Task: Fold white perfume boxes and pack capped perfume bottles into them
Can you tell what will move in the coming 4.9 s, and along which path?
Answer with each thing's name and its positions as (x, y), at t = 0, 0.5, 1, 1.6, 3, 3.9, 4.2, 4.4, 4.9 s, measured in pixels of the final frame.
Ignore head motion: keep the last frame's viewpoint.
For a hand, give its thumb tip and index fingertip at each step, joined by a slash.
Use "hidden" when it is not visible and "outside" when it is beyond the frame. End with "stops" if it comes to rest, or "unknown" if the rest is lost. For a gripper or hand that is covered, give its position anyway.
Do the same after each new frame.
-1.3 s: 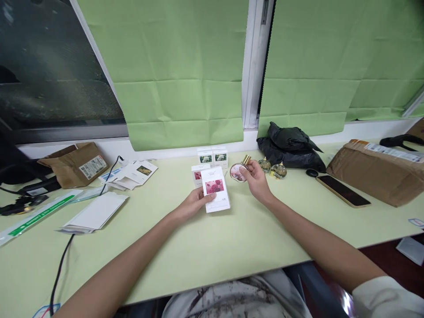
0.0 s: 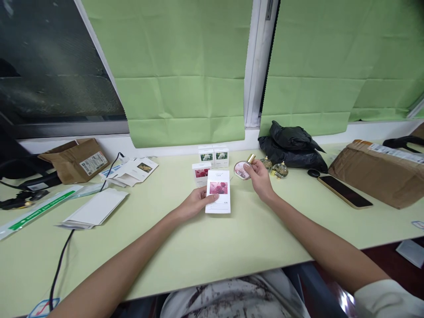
pink perfume bottle with gold cap: (243, 170) (237, 168) (234, 172) (232, 175) (228, 180) (230, 179) (239, 175) (239, 182) (241, 189)
left hand: (219, 196)/(222, 193) (221, 199)/(225, 197) (219, 194)/(222, 190) (221, 189)/(220, 190) (212, 197)/(214, 185) (206, 197)/(216, 194) stops
right hand: (245, 164)/(248, 165) (238, 166)/(242, 163) (234, 170)/(238, 169) (231, 175)/(236, 171) (234, 184)/(236, 173) (234, 180)/(240, 164) (240, 173)/(242, 166) (239, 181)/(238, 176) (235, 184)/(239, 183)

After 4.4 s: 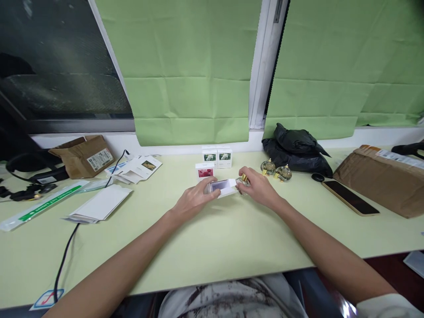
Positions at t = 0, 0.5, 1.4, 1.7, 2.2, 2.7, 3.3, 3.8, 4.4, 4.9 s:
white perfume box with pink flowers: (223, 188) (222, 187) (224, 190) (223, 193) (224, 194) (223, 197) (223, 193) stops
pink perfume bottle with gold cap: (242, 184) (243, 191) (244, 189) (244, 170) (229, 187) (225, 191) (225, 186) (224, 187) (224, 189) hidden
left hand: (209, 195)/(218, 192) (209, 195)/(217, 192) (208, 196)/(217, 194) (209, 198)/(218, 189) (214, 196)/(216, 179) (211, 199)/(217, 186) (218, 197)/(212, 183) (221, 197)/(214, 185) (221, 202)/(212, 195) (221, 201)/(215, 192)
right hand: (241, 182)/(240, 178) (238, 186)/(242, 184) (239, 188)/(244, 186) (246, 171)/(248, 168) (236, 189)/(236, 180) (230, 197)/(227, 187) (232, 192)/(229, 180) (225, 200)/(221, 190) (232, 200)/(237, 195) (231, 199)/(232, 186)

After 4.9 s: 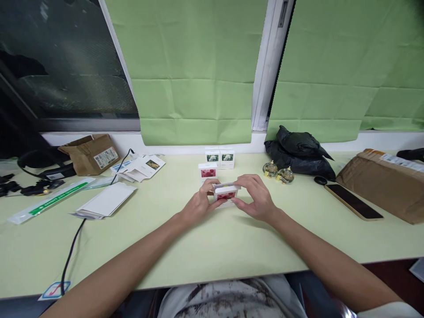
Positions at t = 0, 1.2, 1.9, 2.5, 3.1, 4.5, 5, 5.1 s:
left hand: (223, 201)/(218, 191) (217, 188)/(212, 180) (220, 194)/(221, 187) (220, 196)/(218, 186) (225, 198)/(222, 182) (230, 214)/(228, 187) stops
right hand: (233, 199)/(234, 186) (233, 187)/(231, 179) (229, 192)/(241, 181) (230, 191)/(231, 187) (230, 193)/(231, 182) (234, 191)/(233, 189) (232, 192)/(234, 186) (231, 193)/(234, 186)

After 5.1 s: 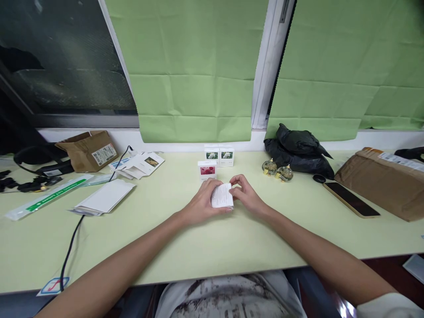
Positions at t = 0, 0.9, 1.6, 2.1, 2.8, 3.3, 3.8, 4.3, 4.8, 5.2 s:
white perfume box with pink flowers: (222, 196) (226, 198) (223, 194) (223, 193) (223, 194) (225, 189) (232, 175) stops
left hand: (231, 211)/(226, 187) (223, 196)/(224, 179) (214, 183)/(220, 181) (223, 197)/(219, 182) (217, 192)/(220, 182) (202, 175)/(193, 164) (204, 176)/(204, 172) (205, 176)/(206, 173) (205, 179)/(204, 177) (207, 180)/(205, 176)
right hand: (230, 190)/(233, 184) (234, 185)/(231, 181) (229, 189)/(229, 183) (225, 194)/(230, 181) (228, 189)/(229, 185) (229, 191)/(229, 174) (239, 178)/(240, 162) (237, 178)/(240, 164) (238, 179)/(240, 178) (239, 179)/(240, 177)

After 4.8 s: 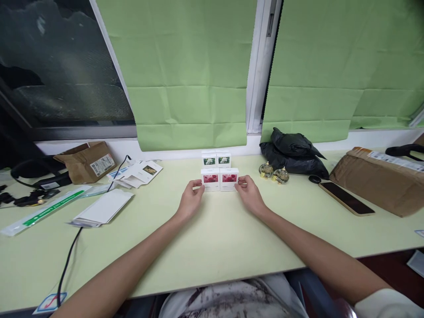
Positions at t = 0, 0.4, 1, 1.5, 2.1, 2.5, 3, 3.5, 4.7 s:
white perfume box with pink flowers: (229, 179) (229, 179) (227, 170) stops
white perfume box with pink flowers: (211, 179) (211, 179) (210, 170) stops
round clear uncapped perfume bottle: (266, 170) (266, 170) (266, 170) (266, 170) (266, 170) (266, 170) (264, 169) (265, 171) (241, 182)
small gold bottle collar: (262, 175) (262, 175) (262, 175) (262, 175) (262, 175) (262, 175) (262, 175) (260, 175) (236, 186)
left hand: (204, 185)/(202, 183) (205, 185)/(203, 182) (207, 182)/(206, 173) (208, 184)/(210, 180) (211, 196)/(214, 190) stops
right hand: (236, 183)/(238, 182) (237, 183)/(238, 181) (234, 180)/(233, 170) (229, 188)/(227, 177) (234, 189)/(232, 183) (267, 168)/(272, 158) (268, 169)/(269, 163) (266, 170)/(267, 166) (245, 181)/(243, 176)

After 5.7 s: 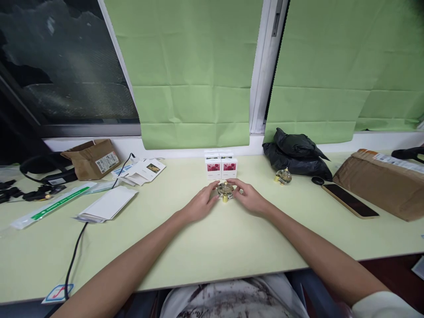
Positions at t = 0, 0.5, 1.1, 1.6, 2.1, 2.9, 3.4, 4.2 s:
round clear uncapped perfume bottle: (225, 189) (223, 191) (221, 192) (218, 192) (214, 190) (217, 195) stops
left hand: (218, 196)/(220, 182) (220, 197)/(221, 191) (222, 198)/(220, 191) (219, 194)/(218, 192) (214, 185)/(213, 189) (217, 189)/(215, 194) stops
right hand: (234, 191)/(226, 181) (240, 194)/(236, 190) (236, 188)/(235, 189) (237, 185)/(234, 186) (233, 186)/(231, 185) (229, 190)/(228, 188) stops

